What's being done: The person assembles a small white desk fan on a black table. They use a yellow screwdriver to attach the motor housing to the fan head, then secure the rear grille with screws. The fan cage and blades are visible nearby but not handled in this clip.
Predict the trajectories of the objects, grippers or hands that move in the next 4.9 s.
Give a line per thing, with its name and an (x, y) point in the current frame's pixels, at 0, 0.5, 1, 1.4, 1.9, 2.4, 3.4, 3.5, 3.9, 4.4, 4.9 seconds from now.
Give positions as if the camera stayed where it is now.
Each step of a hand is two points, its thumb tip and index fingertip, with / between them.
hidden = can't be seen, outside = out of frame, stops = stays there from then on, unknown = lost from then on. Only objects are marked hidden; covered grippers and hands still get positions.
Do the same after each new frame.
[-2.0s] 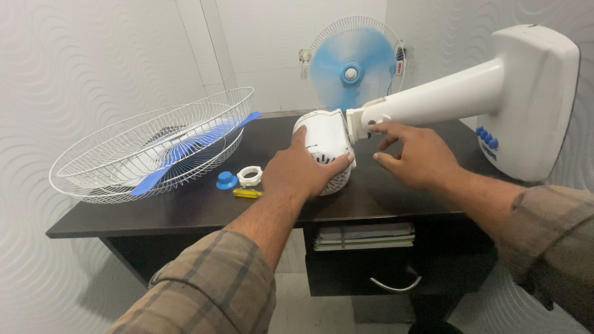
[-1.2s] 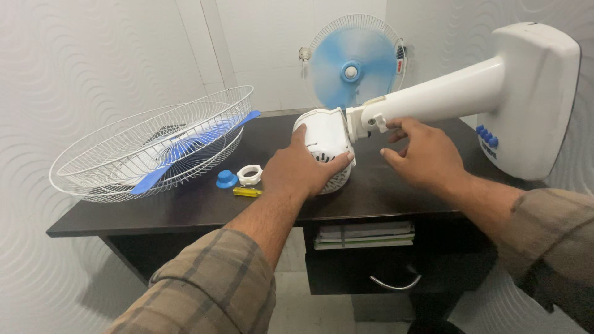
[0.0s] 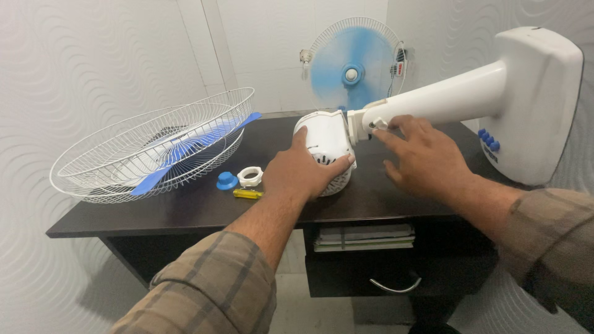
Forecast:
right hand: (390, 166)/(381, 131) (389, 161)/(386, 128) (392, 166)/(383, 130) (395, 162)/(388, 140) (401, 166)/(388, 138) (398, 166)/(380, 132) (398, 166)/(379, 137) (396, 164)/(378, 134) (396, 162)/(385, 130) (393, 165)/(377, 125) (393, 165)/(377, 130)

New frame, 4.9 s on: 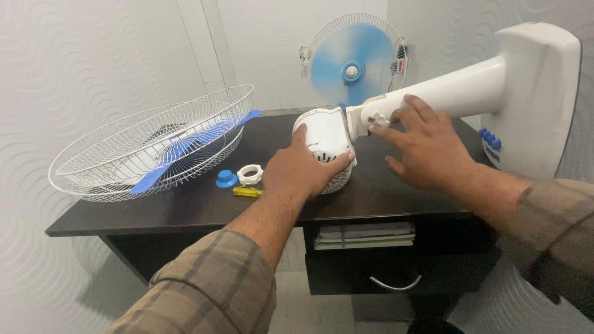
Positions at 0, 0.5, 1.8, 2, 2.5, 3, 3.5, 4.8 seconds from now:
right hand: (393, 163)/(377, 128) (384, 160)/(378, 117) (393, 163)/(382, 130) (397, 157)/(386, 133) (395, 160)/(385, 124) (395, 161)/(380, 127) (385, 158)/(383, 124) (433, 142)/(450, 104)

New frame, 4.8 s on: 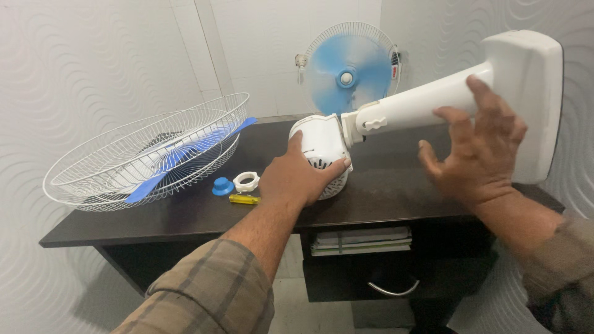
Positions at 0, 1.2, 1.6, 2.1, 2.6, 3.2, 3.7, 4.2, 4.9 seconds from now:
white desk fan body: (436, 101) (431, 98) (426, 96) (430, 95) (437, 91) (439, 89) (432, 107) (434, 125) (423, 120)
left hand: (346, 165)/(294, 136) (316, 135)/(296, 161) (323, 137)/(317, 157) (326, 141)/(311, 160) (330, 142)/(309, 152) (330, 161)/(269, 129) (324, 169)/(252, 123) (299, 120)/(280, 121) (298, 112)/(271, 111)
right hand: (428, 146)/(444, 108) (498, 139)/(528, 135) (500, 136)/(527, 140) (516, 132)/(543, 130) (520, 136)/(548, 135) (489, 137)/(500, 137) (492, 128)/(501, 136) (503, 131)/(552, 123) (484, 143)/(519, 136)

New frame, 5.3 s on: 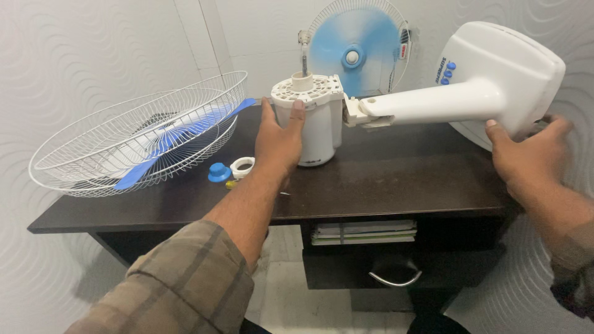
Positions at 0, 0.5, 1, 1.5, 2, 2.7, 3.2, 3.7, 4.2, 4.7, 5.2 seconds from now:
white desk fan body: (432, 104) (419, 107) stops
yellow screwdriver: (231, 185) (231, 185) (231, 185) (231, 185) (236, 198) (242, 193) (254, 192) (219, 190) stops
small metal screws: hidden hidden hidden hidden (252, 182) (252, 182) (252, 182) (252, 182) (280, 170) (308, 158) (329, 148)
left hand: (303, 106)/(262, 101) (289, 163)/(284, 160) (234, 185)/(224, 177) (247, 194)/(237, 176) (244, 196)/(239, 187) (235, 195)/(237, 185) (249, 179)/(232, 180) (240, 173)/(234, 178) (251, 166)/(247, 167) (303, 157)/(299, 162) (257, 177)/(254, 167)
right hand: (496, 131)/(554, 119) (455, 139)/(481, 127) (333, 191)/(337, 180) (283, 201)/(291, 185) (291, 195)/(294, 192) (283, 206)/(271, 171) (280, 198)/(281, 168) (282, 195)/(286, 169) (299, 170)/(303, 171) (308, 169)/(303, 161) (330, 145)/(329, 149)

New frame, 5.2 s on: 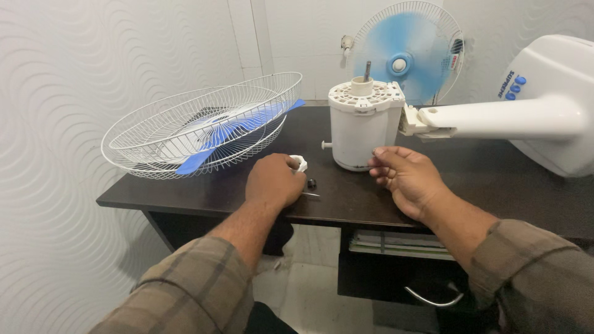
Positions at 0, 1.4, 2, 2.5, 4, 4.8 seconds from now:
white desk fan body: (486, 121) (486, 121) (486, 121) (486, 121) (466, 116) (453, 135)
left hand: (299, 174)/(297, 165) (312, 163)/(307, 155) (406, 155)/(407, 142) (423, 169)/(418, 149) (376, 164)/(339, 118) (409, 141)/(365, 97)
right hand: (377, 151)/(376, 154) (394, 156)/(391, 155) (411, 161)/(402, 160) (442, 153)/(430, 154) (567, 128)/(574, 145) (558, 153)/(540, 142)

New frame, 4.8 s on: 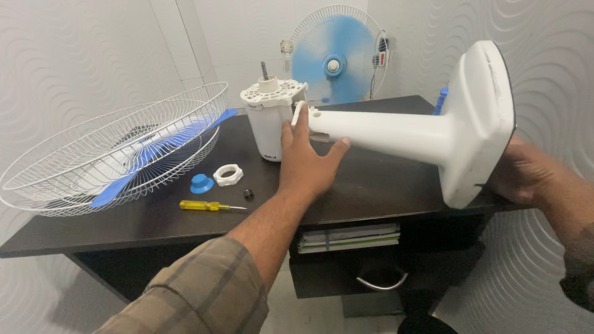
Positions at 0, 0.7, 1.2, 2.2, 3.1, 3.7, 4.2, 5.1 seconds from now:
white desk fan body: (385, 133) (385, 137) (375, 134) (344, 132) (357, 128) (388, 132) (374, 130) (369, 129)
left hand: (347, 143)/(301, 104) (371, 166)/(328, 124) (358, 163)/(320, 118) (422, 193)/(382, 134) (399, 193)/(400, 140) (366, 170)/(368, 131) (312, 147)/(309, 122) (315, 181)/(304, 154)
right hand: (476, 138)/(463, 128) (458, 139)/(450, 139) (443, 141)/(445, 130) (422, 140)/(439, 118) (494, 80)/(475, 105) (501, 94)/(464, 118) (428, 119)/(430, 138) (445, 117)/(430, 142)

